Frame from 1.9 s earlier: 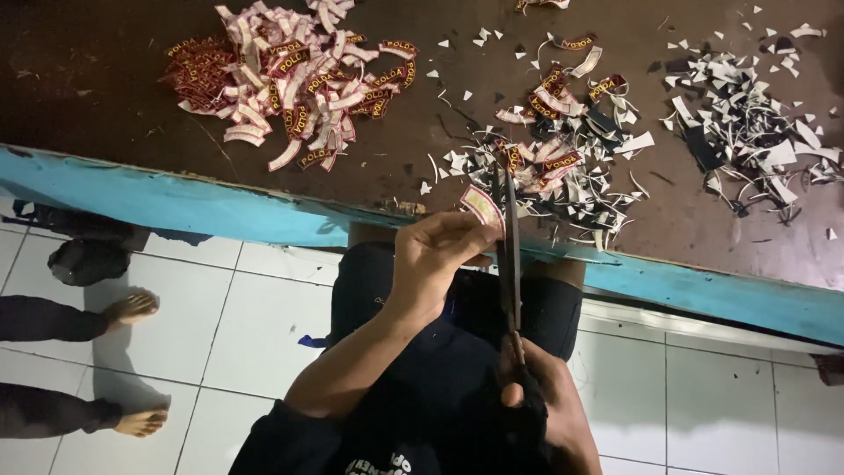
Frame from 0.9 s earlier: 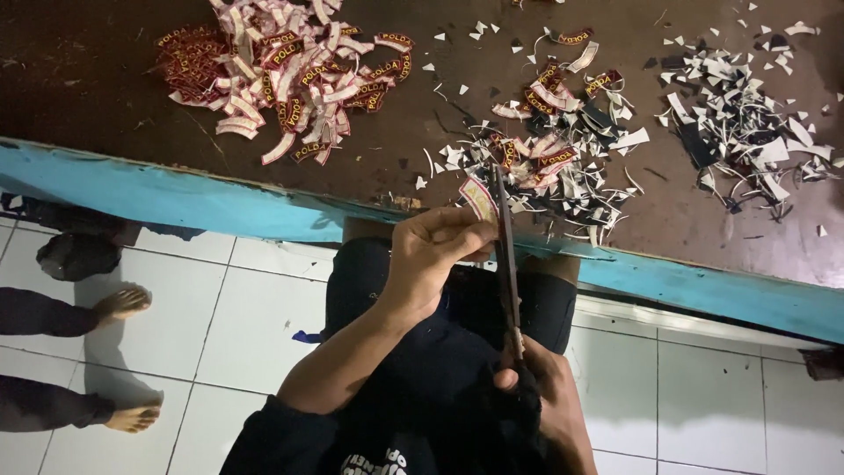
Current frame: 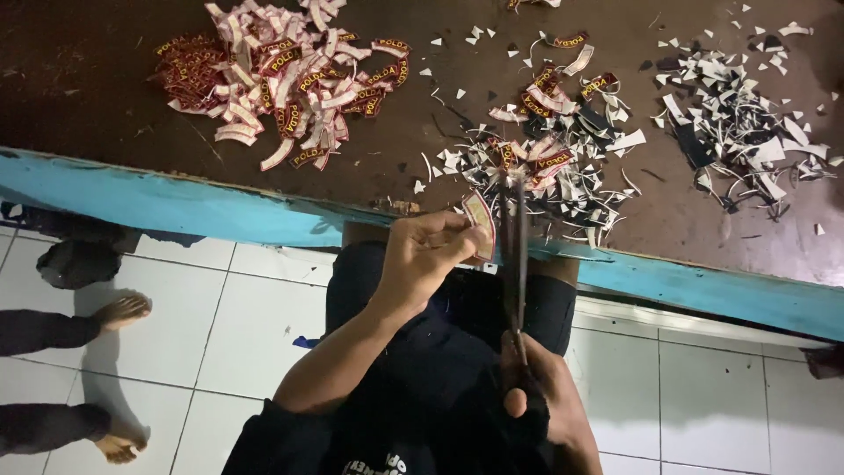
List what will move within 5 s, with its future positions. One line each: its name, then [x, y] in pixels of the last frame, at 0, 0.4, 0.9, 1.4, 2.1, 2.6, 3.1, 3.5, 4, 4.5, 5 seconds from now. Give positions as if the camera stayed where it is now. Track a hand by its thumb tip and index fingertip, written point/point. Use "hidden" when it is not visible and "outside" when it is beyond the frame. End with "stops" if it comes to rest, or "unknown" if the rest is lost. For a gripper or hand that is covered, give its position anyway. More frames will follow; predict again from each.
large dark scissors: [514, 292] [506, 287] [508, 288] [513, 291] [510, 290] [512, 292] [515, 291] [534, 283] [539, 284] [527, 291] [507, 296]
curved maroon POLDA patch: [481, 222] [484, 228] [484, 233] [481, 242] [482, 252] [480, 256] [479, 255] [466, 225] [476, 210] [498, 205] [482, 201]
left hand: [481, 234]/[489, 237] [483, 244]/[487, 240] [479, 244]/[484, 236] [481, 251]/[487, 251] [479, 263]/[487, 262] [476, 263]/[480, 271] [479, 262]/[484, 267] [468, 232]/[461, 228] [464, 213]/[482, 204] [470, 225]/[471, 200] [477, 234]/[478, 213]
right hand: [516, 394]/[519, 380] [505, 382]/[518, 378] [504, 379]/[517, 380] [509, 380]/[525, 382] [514, 397]/[521, 383] [512, 389]/[520, 382] [509, 378]/[535, 382] [516, 365]/[531, 374] [520, 361]/[532, 371] [520, 381]/[522, 373] [514, 395]/[516, 388]

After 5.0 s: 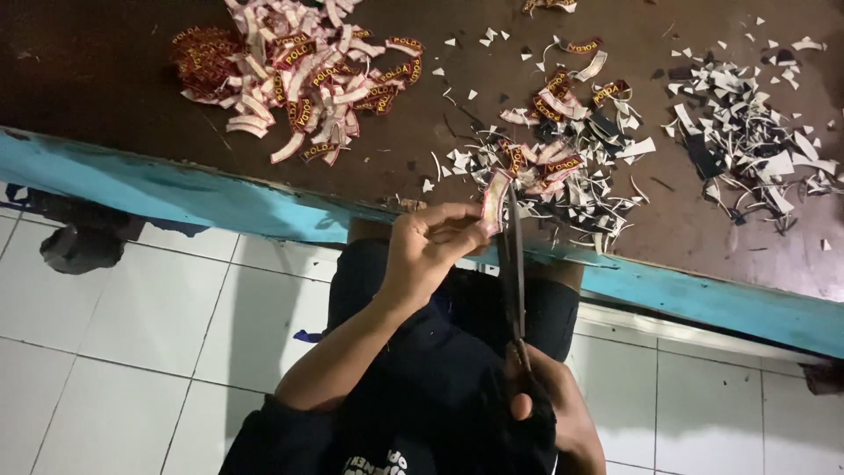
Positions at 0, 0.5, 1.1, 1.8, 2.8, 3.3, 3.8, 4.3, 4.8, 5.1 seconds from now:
large dark scissors: [514, 298] [515, 295] [521, 289] [528, 288] [534, 285] [536, 288] [533, 286] [556, 279] [568, 274] [576, 282]
curved maroon POLDA patch: [494, 202] [499, 206] [511, 219] [521, 230] [527, 248] [532, 257] [528, 258] [436, 191] [368, 140] [368, 140]
left hand: [488, 235]/[490, 214] [490, 243]/[496, 221] [503, 254]/[509, 233] [514, 255]/[522, 244] [522, 252]/[530, 245] [521, 237]/[530, 227] [514, 240]/[522, 225] [467, 195]/[472, 194] [475, 144]/[473, 126] [525, 150]/[522, 145]
right hand: [519, 397]/[519, 390] [514, 390]/[521, 386] [511, 383]/[524, 378] [501, 367]/[520, 372] [511, 372]/[526, 371] [517, 374]/[530, 376] [510, 366]/[526, 369] [527, 346]/[532, 361] [537, 331]/[536, 349] [542, 337]/[542, 348]

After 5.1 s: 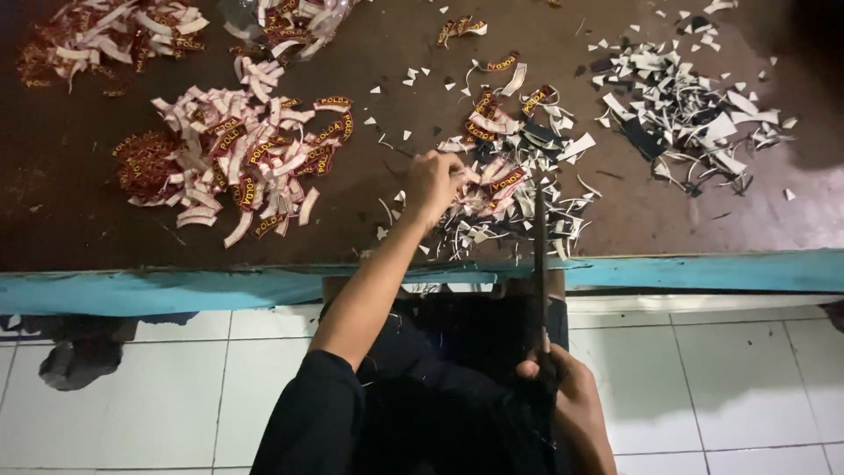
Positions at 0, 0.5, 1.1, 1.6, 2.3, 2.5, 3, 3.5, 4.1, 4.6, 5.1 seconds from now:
large dark scissors: [541, 296] [548, 247] [580, 187] [527, 225] [523, 269] [526, 266] [513, 267] [505, 272] [504, 289] [499, 311] [476, 315]
curved maroon POLDA patch: [463, 187] [467, 192] [481, 240] [388, 204] hidden hidden hidden hidden hidden hidden hidden
curved maroon POLDA patch: hidden hidden [449, 173] [449, 173] [449, 173] [449, 163] [425, 156] [393, 205] [417, 253] [389, 261] [407, 276]
left hand: [467, 174]/[463, 170] [449, 184]/[458, 180] [436, 219]/[431, 171] [391, 190]/[389, 182] [444, 170]/[465, 157] [444, 178]/[445, 173] [441, 165]/[438, 168] [425, 203]/[425, 198] [446, 250]/[447, 238] [429, 252]/[431, 239] [445, 271]/[448, 258]
right hand: [519, 361]/[524, 371] [514, 316]/[508, 313] [488, 257]/[509, 264] [475, 299]/[492, 300] [508, 331]/[511, 346] [512, 326]/[509, 342] [496, 334]/[493, 351] [488, 340]/[484, 354] [500, 363]/[496, 373] [513, 400]/[491, 388] [481, 415]/[495, 404]

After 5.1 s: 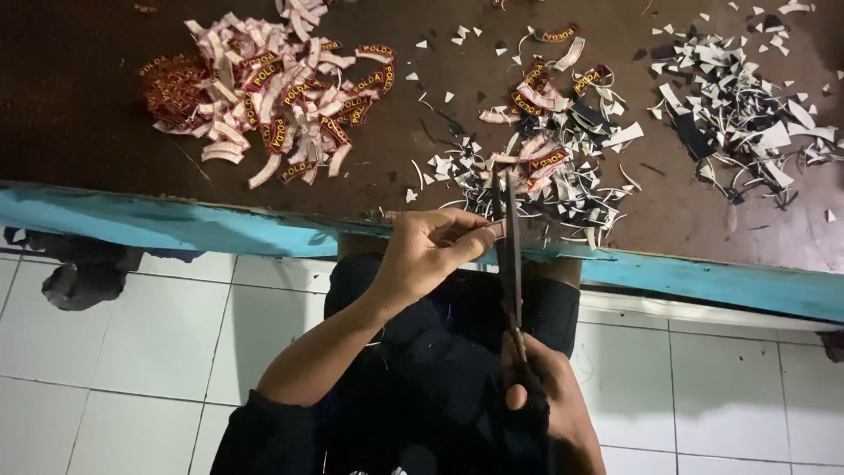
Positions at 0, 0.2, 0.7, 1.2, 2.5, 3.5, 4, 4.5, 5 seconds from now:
large dark scissors: [512, 290] [510, 288] [508, 288] [509, 287] [510, 289] [512, 289] [512, 290] [530, 283] [512, 307]
curved maroon POLDA patch: [489, 232] [486, 232] [479, 233] [482, 233] [462, 213] [463, 222] [464, 219] [469, 212] [480, 204]
left hand: [490, 241]/[493, 228] [490, 245]/[494, 236] [487, 247]/[493, 239] [488, 244]/[496, 236] [483, 238]/[480, 220] [489, 246]/[482, 227] [489, 244]/[487, 230] [492, 229]/[485, 227] [479, 233]/[481, 208]
right hand: [510, 388]/[515, 380] [509, 388]/[512, 378] [507, 384]/[515, 381] [499, 374]/[512, 379] [503, 387]/[512, 379] [508, 385]/[523, 380] [502, 380]/[517, 380] [507, 360]/[516, 369] [527, 407]/[530, 398]

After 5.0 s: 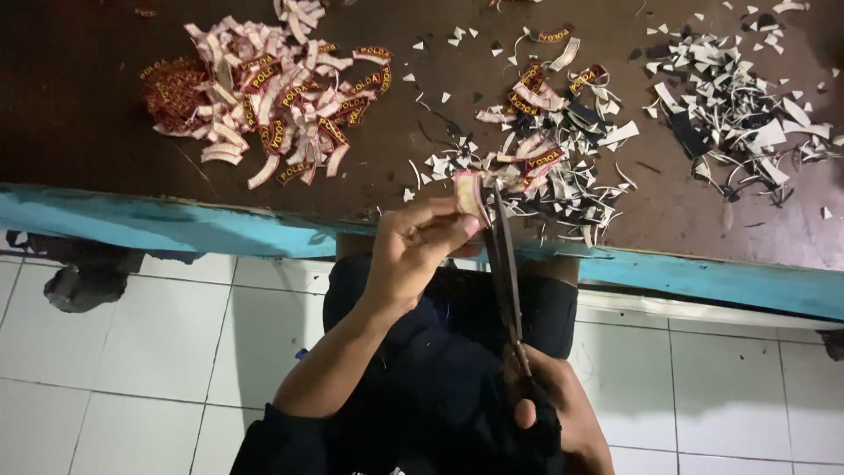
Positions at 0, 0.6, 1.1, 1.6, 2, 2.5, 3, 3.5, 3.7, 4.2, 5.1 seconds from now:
large dark scissors: [508, 303] [507, 294] [510, 293] [512, 292] [511, 292] [513, 288] [513, 286] [517, 282] [515, 285] [523, 283] [530, 265]
curved maroon POLDA patch: [470, 198] [484, 208] [485, 209] [494, 210] [493, 210] [498, 222] [498, 222] [506, 233] [504, 238] [513, 245] [519, 246]
left hand: [475, 230]/[477, 205] [476, 248]/[474, 203] [482, 249]/[478, 196] [486, 246]/[470, 197] [483, 242]/[464, 195] [493, 252]/[463, 212] [494, 255]/[459, 215] [498, 259]/[465, 225] [498, 255]/[502, 234] [504, 248]/[510, 232] [510, 240]/[520, 234]
right hand: [522, 400]/[526, 393] [516, 393]/[518, 385] [516, 393]/[514, 381] [525, 399]/[527, 384] [519, 395]/[524, 384] [509, 389]/[517, 377] [501, 377]/[514, 370] [502, 369]/[518, 367] [506, 376]/[518, 371] [512, 372]/[520, 368] [507, 356]/[518, 351]

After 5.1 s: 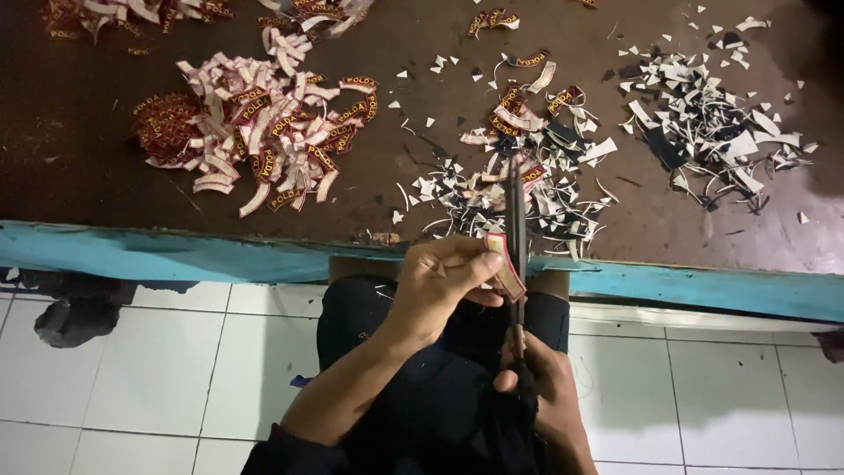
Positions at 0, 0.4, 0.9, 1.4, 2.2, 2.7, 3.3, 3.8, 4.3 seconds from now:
large dark scissors: [517, 284] [524, 287] [491, 311] [490, 305] stops
curved maroon POLDA patch: [504, 267] [469, 239] [446, 220] [451, 221] [447, 219] [448, 220] [444, 219] [457, 235] [458, 239]
left hand: [494, 261]/[504, 255] [475, 249]/[475, 231] [452, 238]/[441, 205] [453, 236]/[431, 215] [449, 237]/[403, 238] [450, 240]/[401, 243] [449, 241]/[402, 244] [455, 246]/[460, 235] [457, 249]/[468, 240]
right hand: [498, 376]/[510, 370] [504, 374]/[513, 375] [494, 403]/[499, 398] [491, 396]/[503, 394] [488, 400]/[494, 389] [495, 402]/[499, 390] [489, 389]/[503, 388] [494, 402]/[504, 393] [495, 405]/[507, 392]

